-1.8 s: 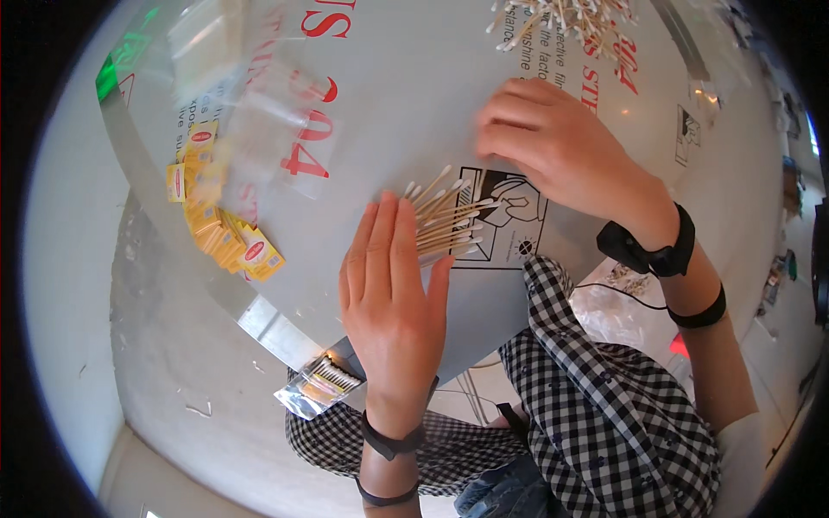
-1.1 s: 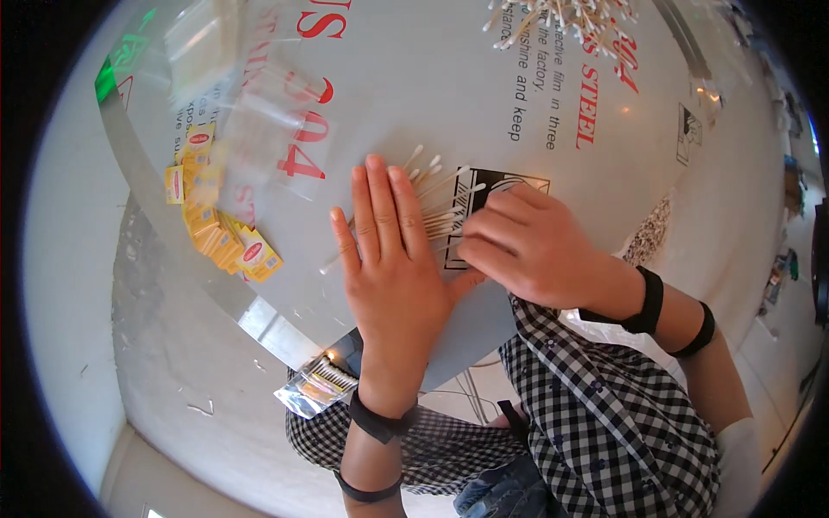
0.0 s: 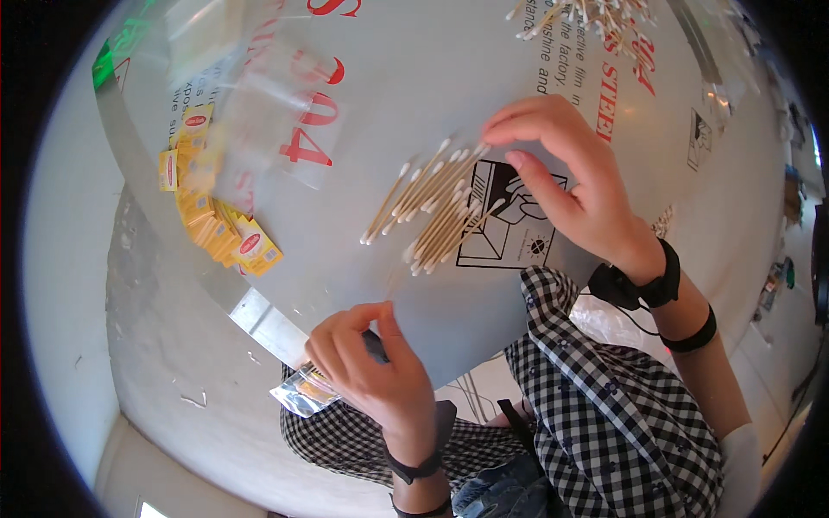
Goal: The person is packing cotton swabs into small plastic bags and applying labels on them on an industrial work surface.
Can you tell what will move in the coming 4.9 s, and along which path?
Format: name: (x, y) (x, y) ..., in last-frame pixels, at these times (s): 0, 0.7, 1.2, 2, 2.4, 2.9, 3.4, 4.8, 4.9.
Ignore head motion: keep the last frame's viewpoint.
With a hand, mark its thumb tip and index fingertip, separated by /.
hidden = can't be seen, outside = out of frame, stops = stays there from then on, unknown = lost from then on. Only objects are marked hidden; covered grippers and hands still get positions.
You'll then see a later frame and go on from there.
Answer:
left hand: (394, 303)/(385, 310) (331, 271)/(301, 206) (295, 242)/(298, 163) (525, 224)/(396, 161) (387, 312)/(296, 228) (326, 326)/(274, 234) (517, 252)/(394, 197) unknown
right hand: (515, 154)/(493, 139) (471, 165)/(422, 121) (413, 117)/(366, 89) (586, 156)/(520, 129) (534, 152)/(452, 111) (538, 154)/(450, 111) (518, 204)/(507, 223) (517, 215)/(517, 212) (526, 209)/(529, 207)

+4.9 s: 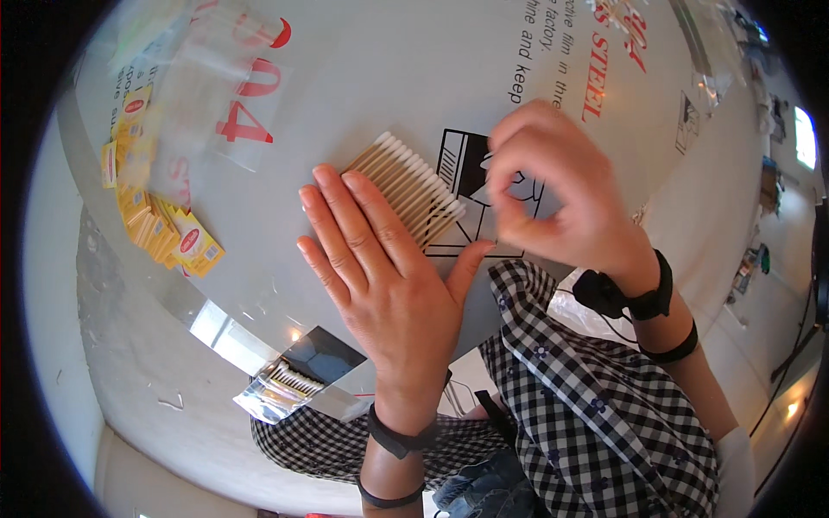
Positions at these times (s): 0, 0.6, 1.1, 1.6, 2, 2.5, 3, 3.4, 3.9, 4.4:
right hand: (504, 190)/(509, 189) (481, 210)/(479, 201) (485, 205)/(494, 195) (680, 292)/(683, 284) (644, 222)/(635, 205) (605, 280)/(594, 276) (489, 199)/(466, 210) (480, 193)/(463, 199) (477, 190)/(455, 190) (473, 190)/(446, 181)

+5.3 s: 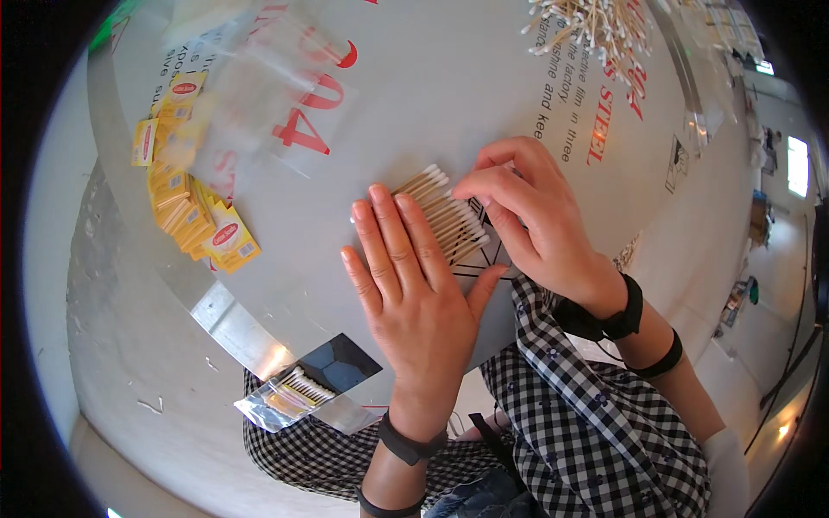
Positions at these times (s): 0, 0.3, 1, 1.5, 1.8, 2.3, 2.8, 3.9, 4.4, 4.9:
bunch of wooden cotton swabs: (438, 220) (433, 224) (445, 220) (426, 253) (427, 249) (421, 291) (394, 297) (361, 311) (353, 320) (346, 330)
clear swab bag with yellow label: (282, 399) (282, 399) (282, 399) (282, 399) (282, 399) (282, 399) (282, 399) (295, 390) (313, 358) (319, 362)
left hand: (503, 260)/(395, 194) (501, 260)/(394, 200) (490, 269)/(410, 216) (469, 288)/(388, 262) (478, 285)/(388, 252) (409, 372)/(329, 316) (374, 403)/(306, 327) (247, 366)/(236, 356) (259, 324)/(277, 326) (272, 324)/(286, 342)
right hand: (490, 193)/(460, 187) (468, 193)/(454, 185) (691, 110)/(694, 57) (630, 364)/(643, 332) (481, 241)/(463, 211) (435, 270)/(423, 226) (384, 273)/(355, 234) (341, 290)/(291, 265) unknown

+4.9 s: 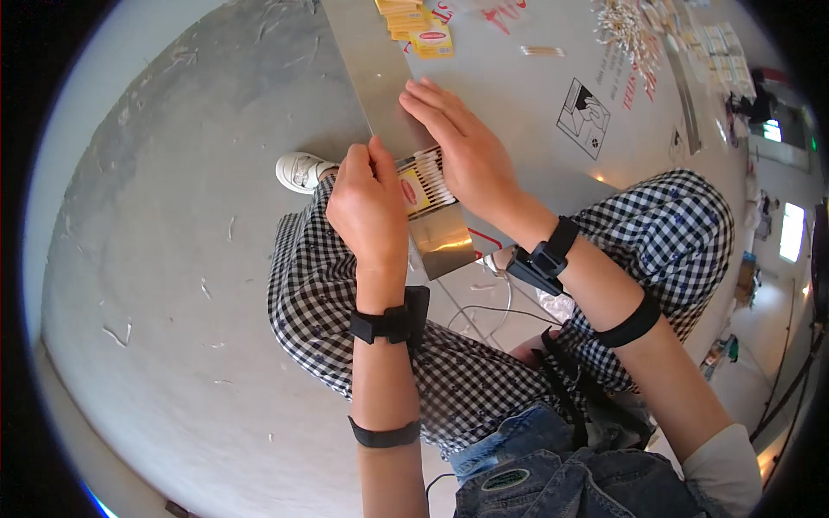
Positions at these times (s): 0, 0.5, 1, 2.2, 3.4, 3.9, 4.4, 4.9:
single cotton swab: hidden hidden hidden (433, 141) (428, 151) (431, 150) (427, 151) (481, 141)
left hand: (377, 143)/(375, 171) (386, 139)/(382, 169) (389, 138)/(384, 168) (390, 160)/(385, 165) stops
right hand: (440, 135)/(408, 97) (432, 143)/(397, 106) (406, 140)/(392, 102) (464, 132)/(464, 128) (470, 131)/(457, 135) (476, 137)/(462, 134) (470, 140)/(457, 137) (506, 141)/(512, 139)

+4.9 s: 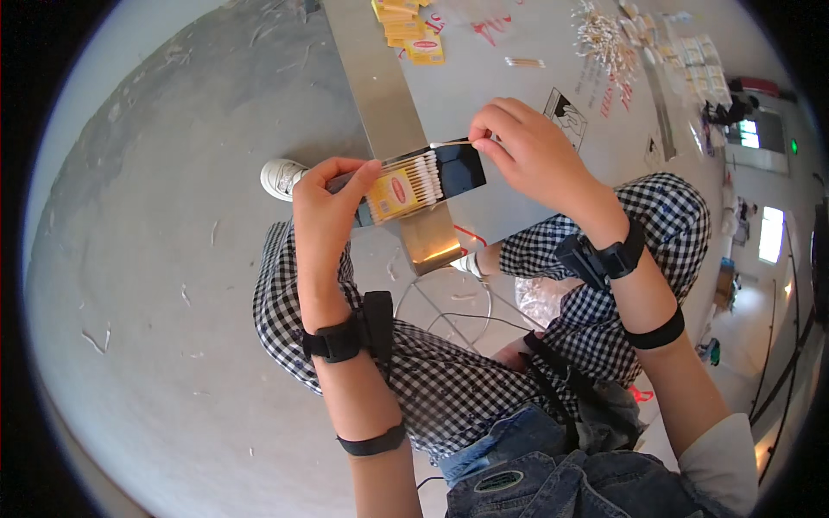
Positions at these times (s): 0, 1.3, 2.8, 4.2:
left hand: (375, 164)/(368, 169) (328, 160)/(329, 163) (370, 168)/(367, 175) (374, 168)/(366, 173)
right hand: (483, 141)/(488, 139) (526, 81)/(524, 77) (428, 149)/(418, 147) (452, 133)/(424, 106)

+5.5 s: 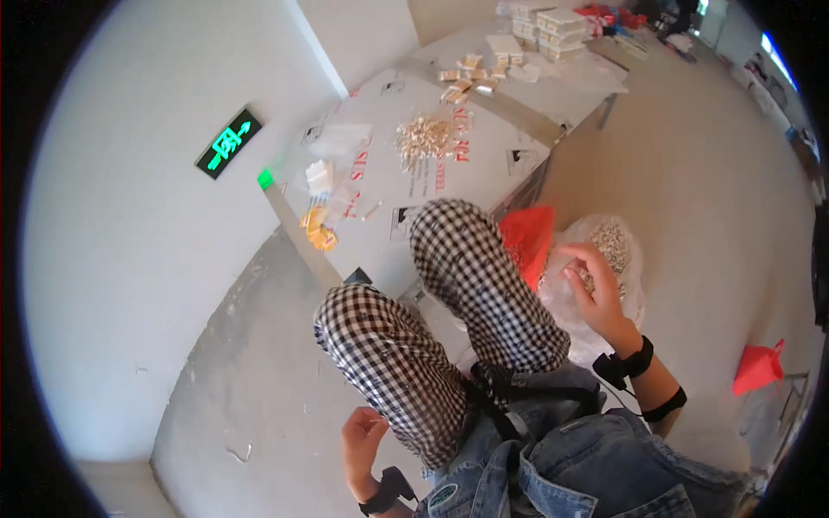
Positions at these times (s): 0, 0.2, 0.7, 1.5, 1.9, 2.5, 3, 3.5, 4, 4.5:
handful of loose cotton swabs: hidden hidden hidden (395, 173) (381, 217) (381, 222) stops
left hand: (381, 418)/(375, 413) (402, 418)/(400, 413) (324, 327)/(324, 325) (364, 239)/(361, 228) (378, 250)/(373, 236) (387, 266)/(381, 261) (358, 237)/(356, 231) (355, 234)/(352, 229) (350, 235)/(348, 229) (345, 248)/(344, 242)
right hand: (564, 273)/(562, 252) (553, 238)/(552, 216) (437, 160)/(420, 147) (417, 186)/(409, 179) (393, 247)/(381, 234) (416, 226)/(407, 219) (398, 211)/(392, 211) (471, 202)/(471, 198) (544, 274)/(543, 271) (521, 253)/(526, 249)

